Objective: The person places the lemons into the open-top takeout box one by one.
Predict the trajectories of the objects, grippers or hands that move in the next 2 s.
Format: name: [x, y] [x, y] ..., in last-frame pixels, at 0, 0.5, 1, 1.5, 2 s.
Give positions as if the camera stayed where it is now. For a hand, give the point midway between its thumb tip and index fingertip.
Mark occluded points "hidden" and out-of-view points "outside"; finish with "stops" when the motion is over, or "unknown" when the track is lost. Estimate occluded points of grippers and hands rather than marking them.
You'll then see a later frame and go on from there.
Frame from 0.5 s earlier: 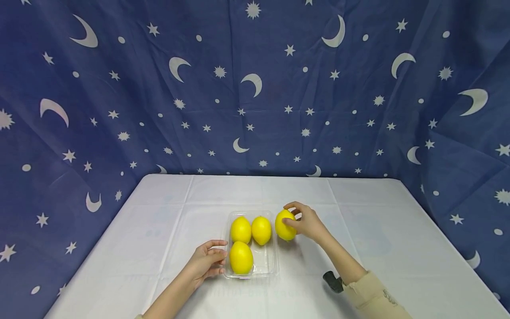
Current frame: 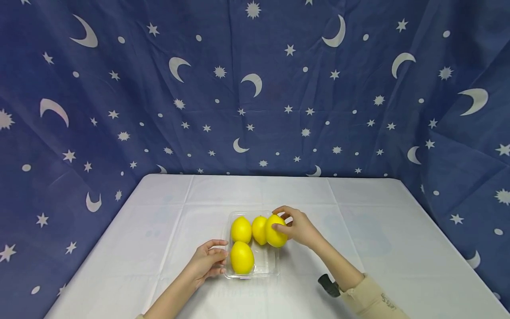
yellow lemon: [276, 231] [268, 239] [262, 248] [262, 252] [264, 257]
right hand: [272, 220] [263, 229] [256, 239] [254, 243] [256, 248]

